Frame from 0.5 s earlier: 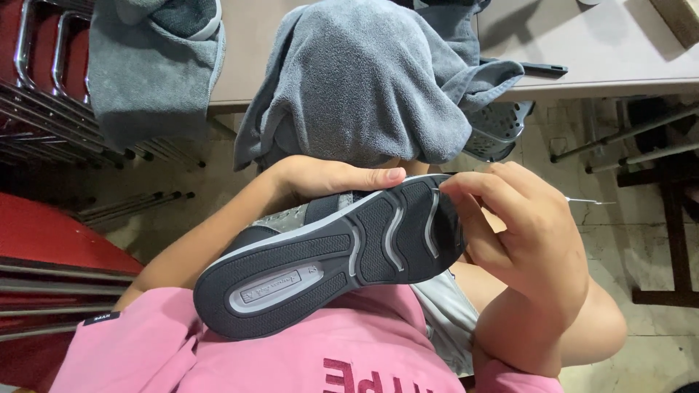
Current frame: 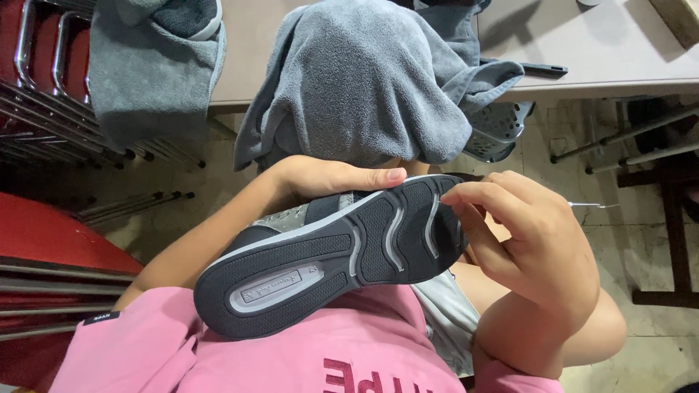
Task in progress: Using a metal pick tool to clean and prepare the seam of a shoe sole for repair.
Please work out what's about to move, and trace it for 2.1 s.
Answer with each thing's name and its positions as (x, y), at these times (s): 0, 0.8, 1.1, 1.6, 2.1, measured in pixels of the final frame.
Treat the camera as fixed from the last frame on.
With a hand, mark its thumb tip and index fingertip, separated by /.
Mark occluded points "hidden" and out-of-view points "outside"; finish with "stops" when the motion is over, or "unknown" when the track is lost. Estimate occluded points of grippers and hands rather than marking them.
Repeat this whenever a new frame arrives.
thin metal pick tool: (531, 203) (526, 205) (526, 205) (521, 202) (512, 196)
right hand: (464, 219)/(451, 202) (460, 223)/(447, 208) (460, 225)/(445, 207) (461, 222)/(446, 206) (452, 216)/(435, 202)

